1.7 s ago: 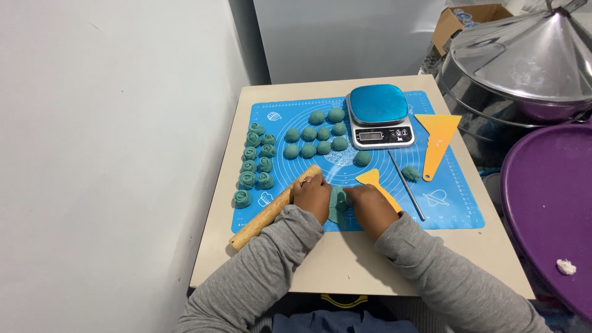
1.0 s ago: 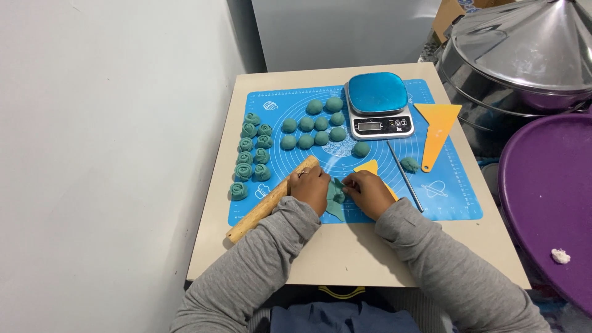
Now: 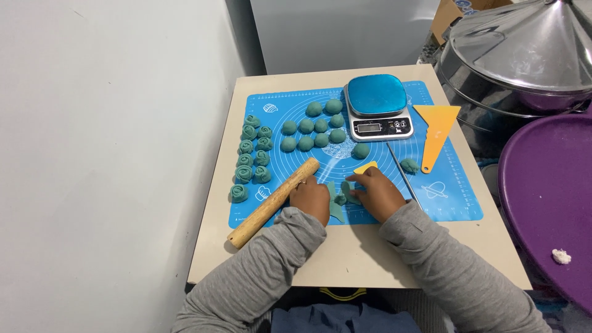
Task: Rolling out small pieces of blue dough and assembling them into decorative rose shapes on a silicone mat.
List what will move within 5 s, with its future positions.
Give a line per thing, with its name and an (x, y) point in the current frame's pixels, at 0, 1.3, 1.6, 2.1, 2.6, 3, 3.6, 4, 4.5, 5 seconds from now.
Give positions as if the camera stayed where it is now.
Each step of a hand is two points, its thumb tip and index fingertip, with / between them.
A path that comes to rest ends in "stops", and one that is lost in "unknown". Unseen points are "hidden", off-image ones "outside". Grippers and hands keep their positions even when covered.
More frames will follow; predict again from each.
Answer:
small yellow plastic scraper: (366, 168) (366, 168) (366, 168) (364, 176) (332, 173) (323, 187) (326, 188) (325, 191) (343, 179) (391, 191)
left hand: (324, 198)/(320, 201) (336, 185)/(332, 178) (331, 186)/(332, 174) (328, 197)/(326, 178) (323, 192)/(319, 180) (318, 191)/(319, 181) (316, 191)/(318, 182) (316, 191)/(319, 182) (322, 190)/(317, 181) (330, 187)/(328, 185)
right hand: (355, 192)/(350, 179) (389, 168)/(394, 166) (386, 176)/(396, 178) (381, 188)/(381, 180) (357, 178)/(363, 167) (343, 191)/(342, 182) (340, 189)/(337, 184) (333, 191)/(332, 190) (356, 171)/(361, 154) (389, 175)/(383, 158)

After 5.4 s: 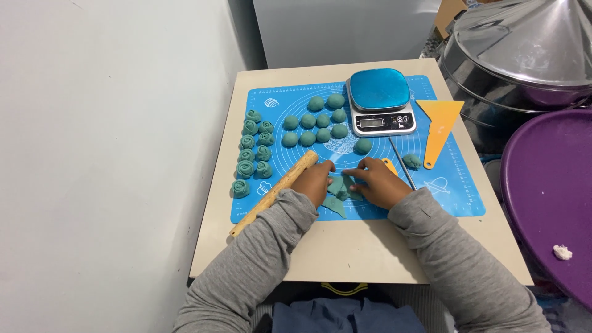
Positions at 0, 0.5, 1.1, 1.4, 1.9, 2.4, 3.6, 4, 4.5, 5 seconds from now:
left hand: (331, 181)/(332, 172) (336, 193)/(334, 173) (333, 191)/(328, 183) (328, 188)/(328, 183) (326, 186)/(323, 179) (329, 188)/(325, 178) (327, 188)/(326, 180) (329, 189)/(325, 182) (327, 188)/(323, 178) (325, 186)/(323, 177)

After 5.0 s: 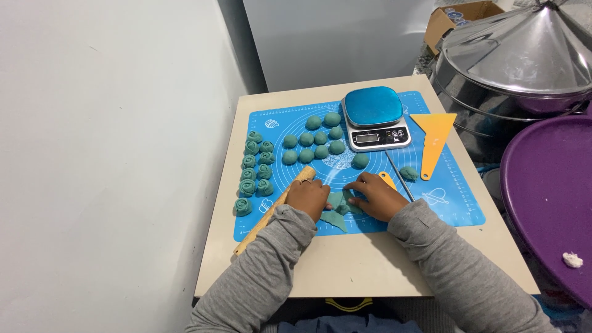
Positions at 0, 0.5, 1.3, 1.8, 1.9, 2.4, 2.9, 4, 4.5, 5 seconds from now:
left hand: (325, 202)/(323, 193) (323, 201)/(326, 193) (332, 198)/(329, 186) (336, 201)/(334, 183) (335, 202)/(333, 185) (307, 196)/(315, 191) (335, 202)/(333, 196) (330, 199)/(331, 194) (333, 203)/(336, 194) (340, 210)/(334, 206)
right hand: (351, 198)/(347, 186) (351, 197)/(347, 188) (348, 201)/(343, 185) (384, 182)/(387, 175) (389, 178)/(393, 169) (408, 182)/(413, 182) (419, 182)/(418, 180) (350, 194)/(348, 192) (350, 196)/(346, 189) (354, 199)/(345, 189)

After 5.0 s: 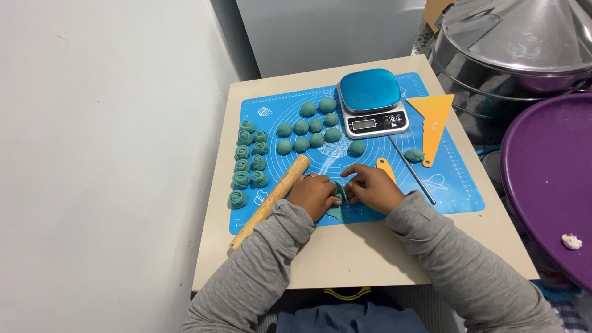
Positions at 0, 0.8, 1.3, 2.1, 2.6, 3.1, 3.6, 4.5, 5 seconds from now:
left hand: (337, 198)/(331, 195) (333, 192)/(338, 175) (334, 197)/(327, 194) (331, 198)/(330, 193) (331, 198)/(333, 192) (334, 198)/(330, 191) (330, 197)/(326, 191) (325, 193)/(326, 190) (326, 191)/(330, 189)
right hand: (351, 187)/(341, 177) (342, 201)/(337, 188) (343, 203)/(334, 190) (336, 200)/(334, 187) (341, 198)/(333, 187) (340, 199)/(337, 186) (343, 196)/(334, 188) (340, 192)/(332, 192) (346, 188)/(337, 182)

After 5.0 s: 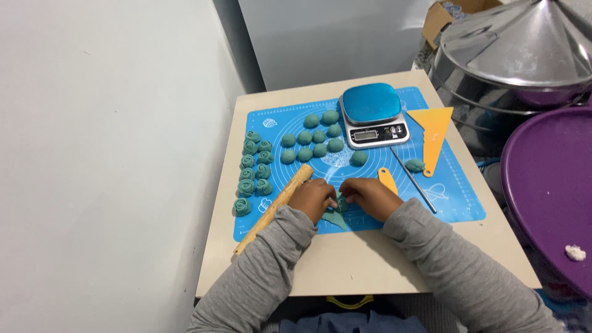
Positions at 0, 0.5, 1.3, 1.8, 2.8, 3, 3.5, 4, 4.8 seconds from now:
left hand: (328, 201)/(332, 199) (335, 203)/(334, 203) (336, 201)/(337, 201) (334, 202)/(335, 201) (343, 212)/(333, 201) (340, 211)/(335, 201) stops

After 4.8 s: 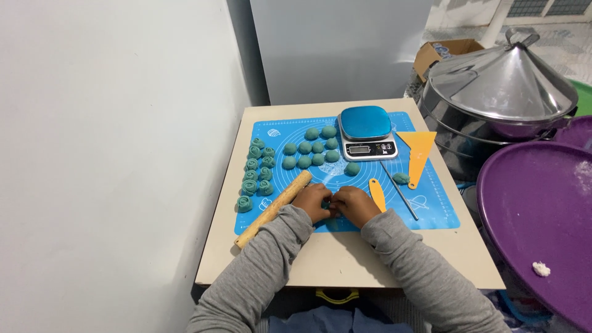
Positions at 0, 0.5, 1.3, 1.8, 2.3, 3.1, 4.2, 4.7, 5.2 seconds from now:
thin metal rod: (399, 190) (399, 190) (399, 190) (399, 190) (384, 166) (386, 167) (372, 186) (339, 196) (337, 196)
rough lump of blue dough: (401, 179) (401, 179) (401, 179) (401, 179) (408, 180) (419, 182) stops
left hand: (331, 213)/(329, 204) (335, 213)/(329, 204) (337, 212)/(333, 202) (322, 201)/(329, 197) (323, 198)/(327, 199) (325, 198)/(326, 198) (322, 206)/(328, 201) (319, 214)/(322, 211) (322, 218)/(323, 203)
right hand: (337, 204)/(332, 203) (337, 203)/(332, 202) (362, 187)/(363, 181) (374, 187)/(377, 182) (378, 182)/(376, 178) (390, 185)/(393, 182) (342, 199)/(331, 194) (349, 197)/(341, 195) (359, 202)/(341, 193)

